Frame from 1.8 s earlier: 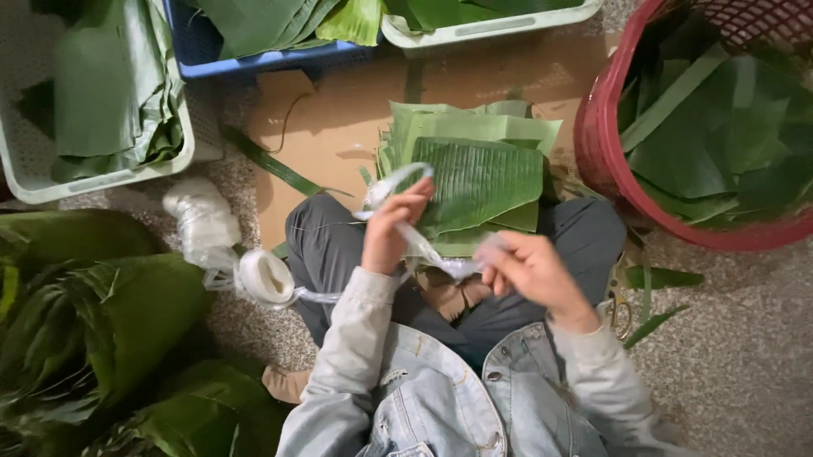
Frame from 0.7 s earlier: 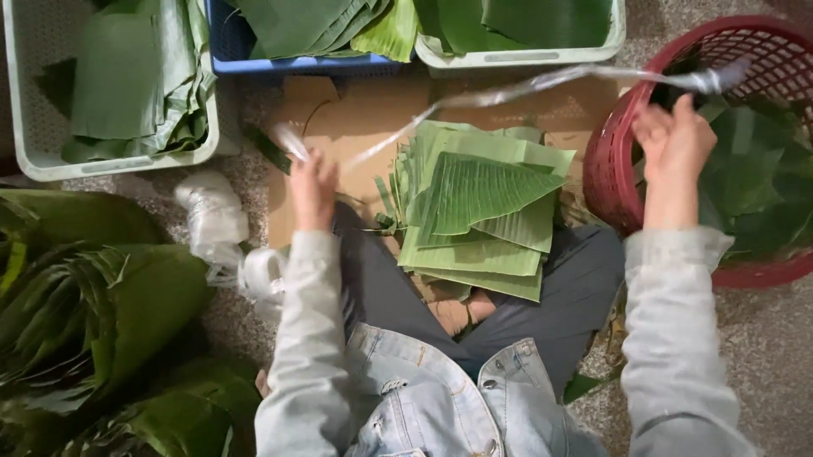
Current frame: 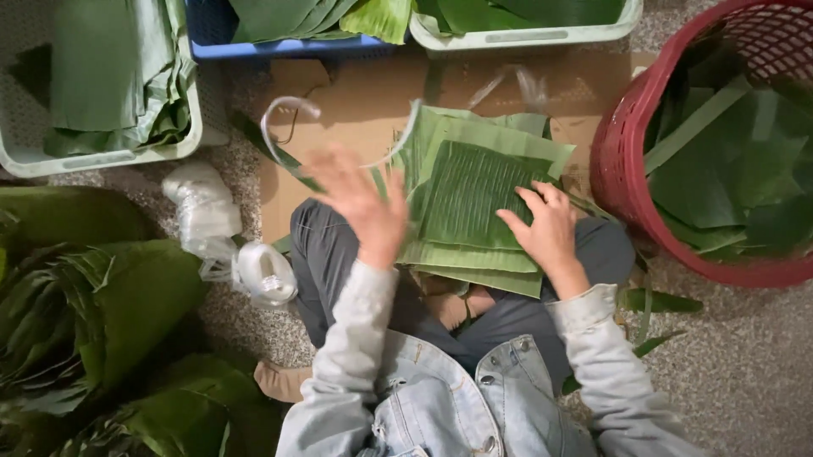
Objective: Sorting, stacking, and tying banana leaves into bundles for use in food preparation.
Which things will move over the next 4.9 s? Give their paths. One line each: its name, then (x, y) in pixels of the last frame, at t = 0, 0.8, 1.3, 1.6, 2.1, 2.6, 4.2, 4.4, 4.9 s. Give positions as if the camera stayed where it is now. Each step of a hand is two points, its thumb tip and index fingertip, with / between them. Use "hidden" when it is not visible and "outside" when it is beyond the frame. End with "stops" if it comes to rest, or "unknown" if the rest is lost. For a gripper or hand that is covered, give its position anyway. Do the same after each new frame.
stack of cut banana leaves: (481, 199) (476, 202) (470, 199) (471, 197) (480, 206) (582, 279) (470, 191) stops
white plastic string: (410, 124) (410, 124) (410, 124) (410, 124) (410, 124) (410, 124) (410, 124) (571, 229) (359, 177)
left hand: (407, 168)/(347, 144) (455, 215)/(395, 206) (447, 217)/(389, 201) (442, 213)/(393, 204) (436, 220)/(429, 221) (497, 317)/(494, 259) (438, 207)/(407, 194) (437, 207)/(403, 196) (440, 206)/(410, 195)
right hand: (503, 212)/(515, 190) (505, 205)/(519, 188) (501, 181)/(534, 193) (502, 181)/(533, 191) (506, 187)/(533, 189) (642, 298)/(649, 270) (517, 203)/(543, 211) (587, 253)/(600, 259) (454, 211)/(460, 217)

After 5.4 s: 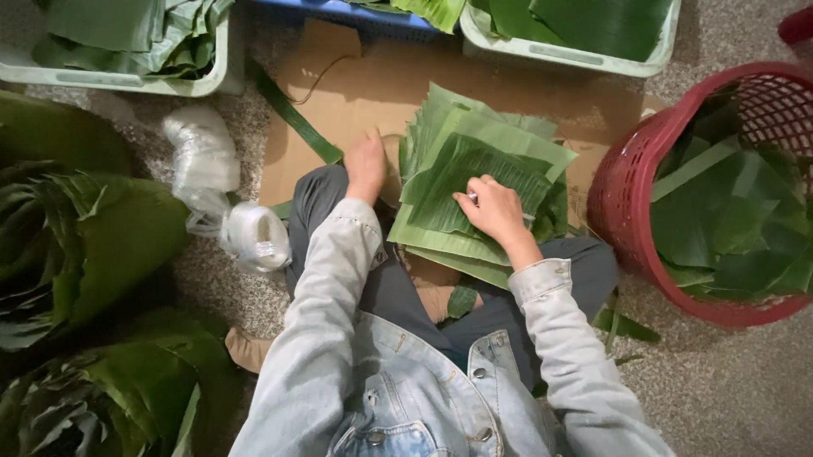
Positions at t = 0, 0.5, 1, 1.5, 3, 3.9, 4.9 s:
stack of cut banana leaves: (480, 185) (480, 185) (480, 185) (490, 191) (477, 195) (483, 206) (489, 203)
white plastic string: (473, 197) (378, 116) (455, 176) (486, 183) (483, 202) (502, 202) (493, 210)
left hand: (383, 158)/(374, 143) (375, 94)/(376, 100) (514, 225)/(509, 230) (441, 206)/(452, 163) (489, 188)/(488, 191) (500, 220)/(492, 210) (473, 221)/(467, 221)
right hand: (459, 201)/(476, 200) (458, 198)/(474, 199) (464, 187)/(470, 188) (492, 176)/(476, 197) (490, 206)/(494, 197) (503, 200)/(503, 211) (539, 228)/(548, 232)

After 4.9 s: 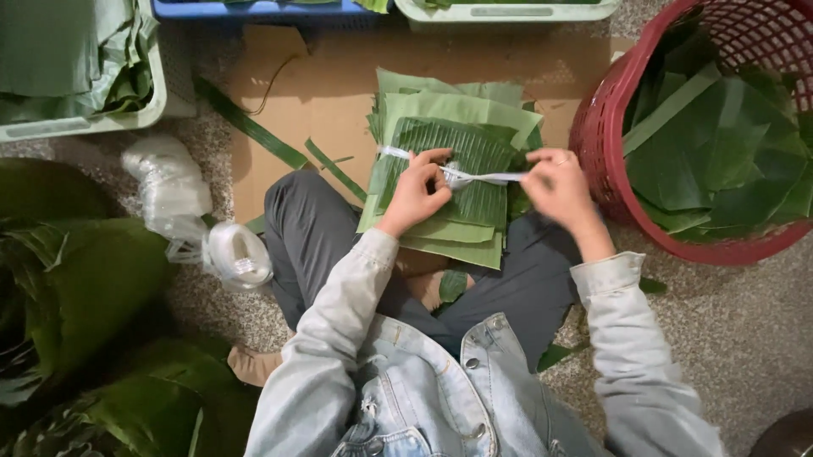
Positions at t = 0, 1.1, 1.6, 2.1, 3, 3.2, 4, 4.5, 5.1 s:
stack of cut banana leaves: (447, 168) (447, 168) (457, 173) (461, 175) (462, 182) (451, 178) (447, 166) (434, 168) (450, 175)
white plastic string: (457, 175) (443, 174) (507, 170) (487, 171) (482, 168) (479, 173) (483, 163) (484, 162) (321, 124)
left hand: (446, 190)/(439, 192) (380, 152)/(393, 170) (500, 188)/(500, 157) (480, 165)/(485, 185) (463, 133)/(460, 104) (473, 234)/(454, 180) (464, 185)/(457, 170) (450, 171)/(437, 160) (304, 182)/(303, 179)
right hand: (517, 181)/(528, 183) (485, 166)/(489, 172) (521, 153)/(511, 168) (536, 148)/(535, 161) (486, 174)/(492, 184) (482, 174)/(486, 178) (492, 162)/(499, 167) (498, 168)/(524, 122) (487, 182)/(474, 172)

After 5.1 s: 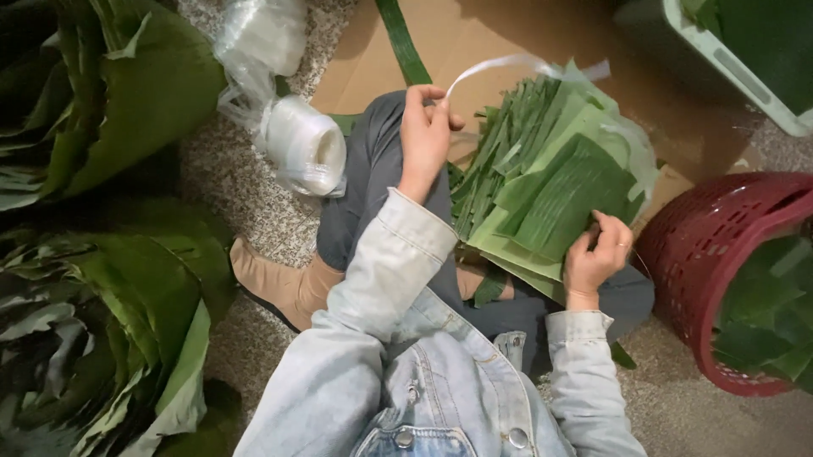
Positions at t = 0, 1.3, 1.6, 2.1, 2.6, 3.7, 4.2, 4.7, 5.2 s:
stack of cut banana leaves: (559, 193) (552, 189) (545, 203) (552, 188) (548, 192) (559, 198) (556, 194) (559, 188) (552, 178)
white plastic string: (514, 61) (572, 164) (530, 166) (535, 152) (562, 183) (558, 213) (584, 201) (583, 208) (577, 187)
left hand: (446, 105)/(446, 100) (550, 211)/(571, 195) (539, 227)/(558, 208) (539, 210)/(555, 195) (539, 218)/(555, 201) (558, 223)/(573, 212) (557, 209)/(578, 213) (562, 215)/(582, 203) (585, 123)/(601, 74)
right hand: (597, 226)/(598, 210) (535, 250)/(567, 212) (584, 231)/(576, 254) (580, 244)/(566, 253) (627, 269)/(624, 254) (561, 226)/(563, 225) (584, 201)/(596, 197) (589, 218)/(586, 222) (595, 198)/(588, 202)

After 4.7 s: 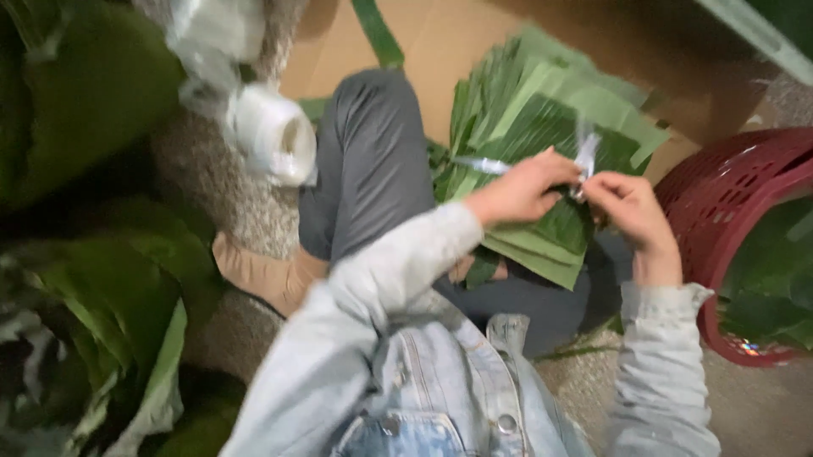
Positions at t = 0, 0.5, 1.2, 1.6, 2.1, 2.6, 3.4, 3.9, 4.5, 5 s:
stack of cut banana leaves: (553, 159) (545, 147) (540, 160) (538, 166) stops
white plastic string: (579, 178) (571, 156) (556, 166) (562, 172) (557, 177) (542, 174) (524, 183) (563, 179) (571, 187) (556, 202)
left hand: (557, 187)/(577, 172) (576, 86)/(590, 29) (560, 99)/(588, 53) (555, 210)/(556, 177) (542, 180)/(535, 182) (511, 159)/(515, 164) (469, 138)/(455, 165) (627, 144)/(599, 162) (564, 191)/(563, 186) (558, 193)/(561, 196)
right hand: (586, 187)/(583, 192) (591, 166)/(584, 171) (582, 168)/(575, 178) (575, 175)/(573, 194) (570, 174)/(567, 188) (571, 194)/(575, 192) (601, 156)/(586, 163) (549, 180)/(544, 185) (602, 173)/(588, 178) (596, 166)/(585, 163)

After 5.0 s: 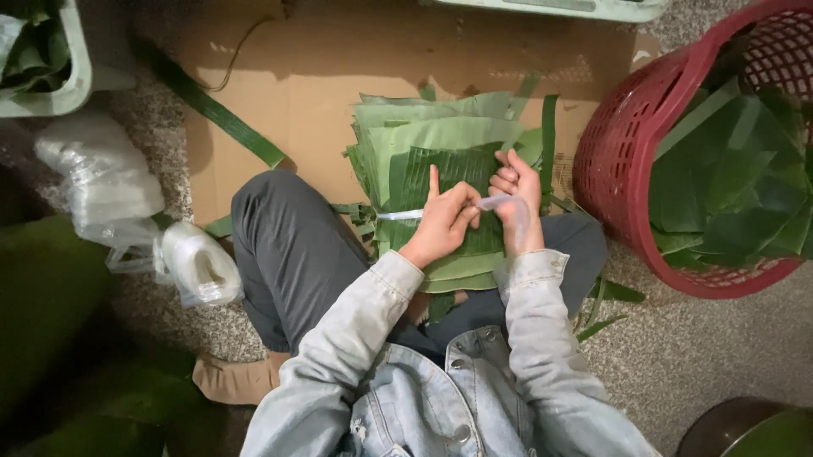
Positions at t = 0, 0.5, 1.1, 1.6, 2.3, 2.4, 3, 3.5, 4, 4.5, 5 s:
stack of cut banana leaves: (438, 190) (440, 194) (442, 183) (467, 166) (450, 170) (448, 172) (461, 176) (450, 169) (455, 172) (455, 172) (368, 125)
white plastic string: (485, 206) (450, 210) (481, 175) (462, 142) (451, 156) (454, 162) (447, 174) (441, 146) (449, 149) (443, 156) (342, 120)
left hand: (475, 205)/(476, 209) (450, 197)/(445, 190) (457, 151)/(428, 118) (437, 187)/(431, 186) (445, 162)/(452, 153) (446, 162)/(453, 156) (443, 149)/(440, 161) (435, 157)/(439, 155) (456, 168)/(448, 157) (417, 158)/(410, 154) (325, 123)/(306, 145)
right hand: (515, 149)/(503, 151) (502, 166)/(491, 179) (477, 171)/(475, 177) (458, 131)/(455, 142) (521, 111)/(524, 101) (560, 106)/(520, 115) (460, 173)/(451, 171) (449, 145)/(450, 149) (453, 144)/(454, 152) (528, 165)/(553, 151) (407, 102)/(441, 84)

